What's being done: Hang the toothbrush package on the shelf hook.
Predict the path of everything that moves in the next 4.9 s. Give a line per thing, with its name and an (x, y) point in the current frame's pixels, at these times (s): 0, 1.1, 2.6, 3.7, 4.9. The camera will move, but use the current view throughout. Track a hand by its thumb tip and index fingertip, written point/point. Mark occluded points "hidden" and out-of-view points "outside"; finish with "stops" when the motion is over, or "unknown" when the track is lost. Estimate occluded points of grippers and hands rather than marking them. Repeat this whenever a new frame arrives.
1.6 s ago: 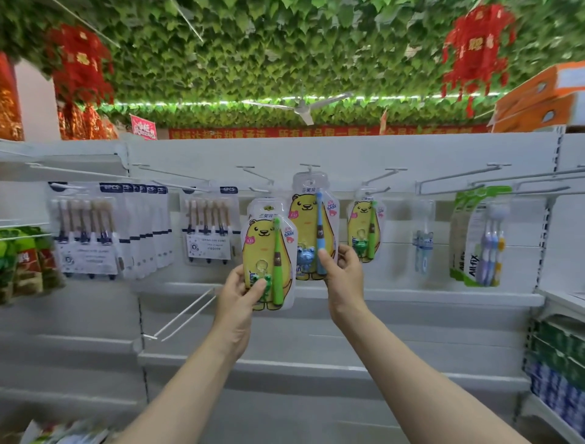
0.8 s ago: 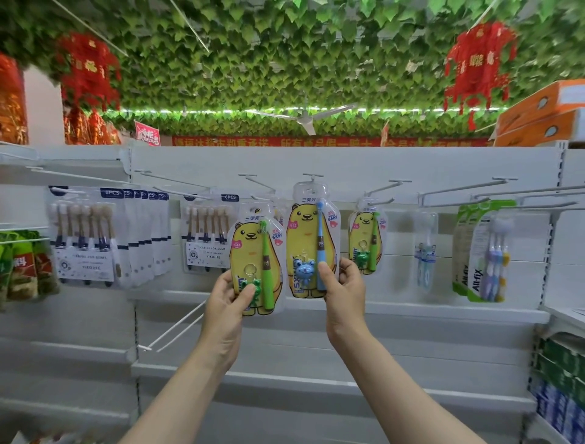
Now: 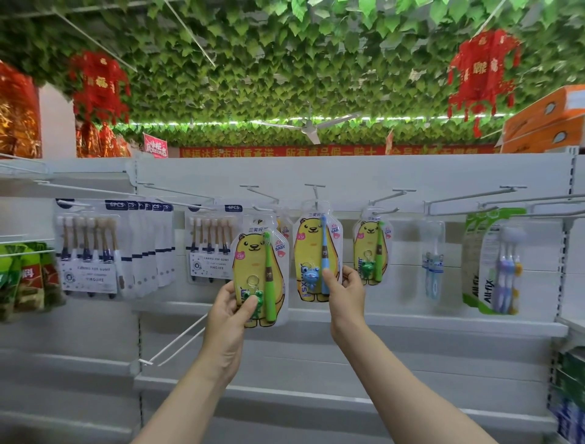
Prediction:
blue toothbrush in yellow bear package: (318, 254) (328, 244) stops
green toothbrush in yellow bear package: (261, 270) (315, 282) (400, 260) (387, 251) (446, 261)
left hand: (256, 300)/(251, 282) (308, 309)/(300, 291) (387, 282)/(382, 268) (377, 273)/(370, 262) outside/(545, 293)
right hand: (325, 268)/(332, 266) (342, 257)/(338, 265) (405, 242)/(408, 243) (392, 238)/(395, 242) outside

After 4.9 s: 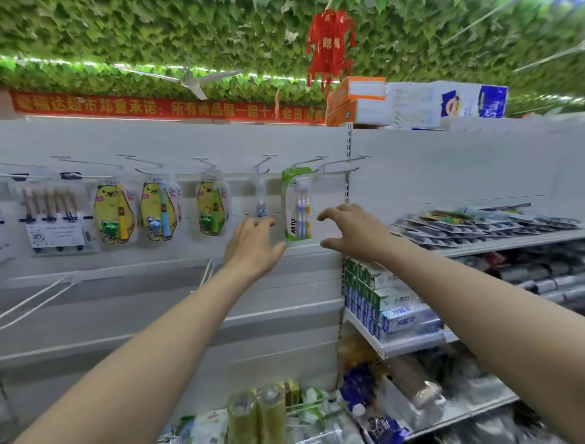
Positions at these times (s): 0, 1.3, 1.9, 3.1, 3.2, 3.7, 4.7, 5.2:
white six-pack of toothbrushes: hidden (555, 212) (555, 212) outside outside outside outside outside
blue toothbrush in yellow bear package: hidden (526, 211) (526, 211) (537, 219) (536, 219) (539, 218) (550, 211) (561, 200)
left hand: (285, 242)/(271, 219) (532, 214)/(516, 204) (552, 203)/(539, 196) (546, 214)/(530, 218) (547, 214)/(526, 214) (553, 216)/(531, 214) (562, 219)/(538, 211) (566, 201)/(560, 203)
right hand: (321, 241)/(320, 216) (556, 220)/(556, 208) (576, 205)/(578, 201) (573, 210)/(568, 205) (576, 207)/(572, 201) outside outside outside

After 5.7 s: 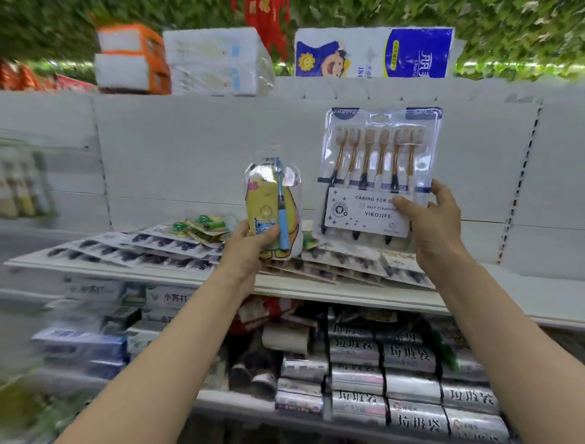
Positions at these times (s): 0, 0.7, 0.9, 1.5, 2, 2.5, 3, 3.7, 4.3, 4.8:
white six-pack of toothbrushes: (378, 177) (54, 187) outside outside outside outside outside outside outside outside
blue toothbrush in yellow bear package: (272, 205) outside outside outside outside outside outside outside outside outside
left hand: (278, 231)/(274, 223) outside outside outside outside outside outside outside outside outside
right hand: (393, 199)/(415, 182) (37, 208)/(84, 185) outside/(19, 185) outside outside outside outside outside outside outside

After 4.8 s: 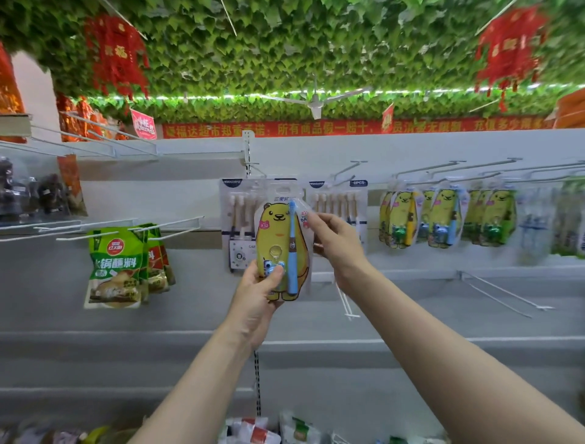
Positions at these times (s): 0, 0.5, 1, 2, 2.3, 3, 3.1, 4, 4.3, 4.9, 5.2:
blue toothbrush in yellow bear package: (283, 244) (465, 245) (523, 228) (484, 219) (467, 217) (455, 214) (455, 214) (462, 216) (462, 216) hidden hidden
left hand: (284, 269)/(283, 255) (464, 270)/(454, 256) (524, 245)/(508, 239) (484, 233)/(474, 226) (467, 231)/(461, 226) (454, 230)/(449, 226) (454, 230)/(449, 227) outside outside outside outside
right hand: (305, 213)/(304, 220) (470, 232)/(476, 226) (531, 211)/(527, 207) (491, 205)/(489, 202) (474, 205)/(474, 205) (463, 205)/(465, 206) (462, 206)/(464, 206) outside outside outside outside

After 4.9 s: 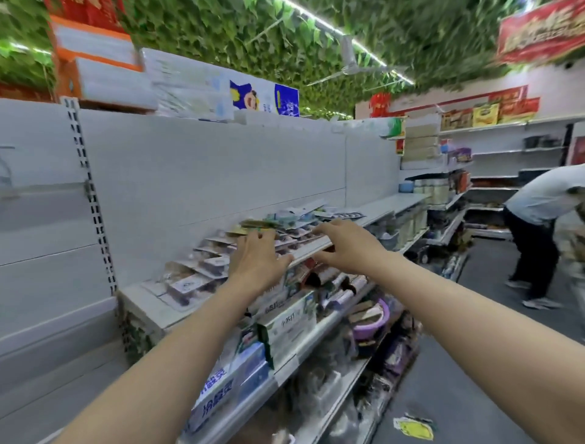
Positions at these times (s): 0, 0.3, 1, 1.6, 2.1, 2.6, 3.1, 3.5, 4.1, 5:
slim single toothbrush package: (306, 210) (306, 210) (306, 210) (306, 210) (306, 210) (316, 201) (312, 205) (320, 192) (336, 188) (291, 238)
white six-pack of toothbrushes: (342, 216) (342, 216) (342, 216) (342, 216) (343, 214) (341, 210) (351, 204) (354, 179) (349, 173) (306, 191)
left hand: (292, 253)/(274, 235) (340, 239)/(324, 226) (363, 214)/(350, 210) (346, 204)/(333, 201) (332, 202)/(318, 198) (335, 198)/(329, 205) (330, 202)/(318, 197) (340, 202)/(329, 196) (356, 200)/(354, 195) (354, 252)/(349, 244)
right hand: (312, 253)/(313, 227) (357, 238)/(355, 217) (377, 216)/(374, 205) (356, 208)/(354, 203) (351, 212)/(346, 208) (348, 205)/(353, 204) (358, 203)/(361, 202) (364, 185)/(363, 181) (359, 183)/(359, 177) (333, 209)/(322, 197)

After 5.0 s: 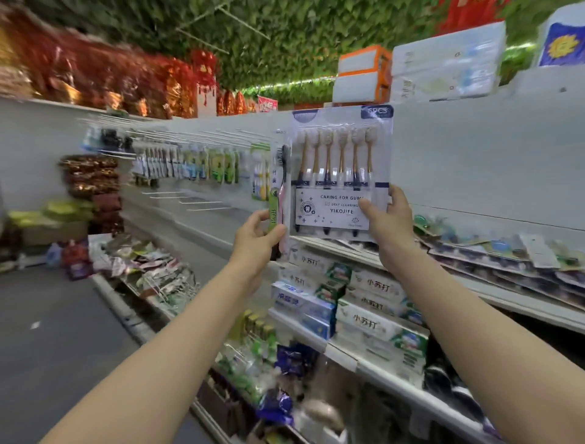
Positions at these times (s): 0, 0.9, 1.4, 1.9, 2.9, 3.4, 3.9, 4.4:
slim single toothbrush package: (279, 197) (210, 171) (247, 172) (257, 173) (264, 175) (270, 176) (275, 175) (287, 175)
white six-pack of toothbrushes: (341, 172) (241, 133) (273, 126) (285, 117) (290, 125) (298, 130) (301, 139) (307, 149)
left hand: (284, 228)/(278, 215) (199, 188)/(199, 181) (236, 190)/(237, 183) (247, 188)/(246, 181) (254, 190)/(255, 183) (260, 191)/(263, 185) (267, 188)/(267, 181) (279, 189)/(280, 182)
right hand: (360, 201)/(373, 187) (251, 152)/(260, 146) (283, 149)/(294, 141) (295, 139)/(306, 132) (299, 145)/(311, 139) (307, 149)/(319, 143) (310, 157)/(322, 152) (318, 165)/(326, 159)

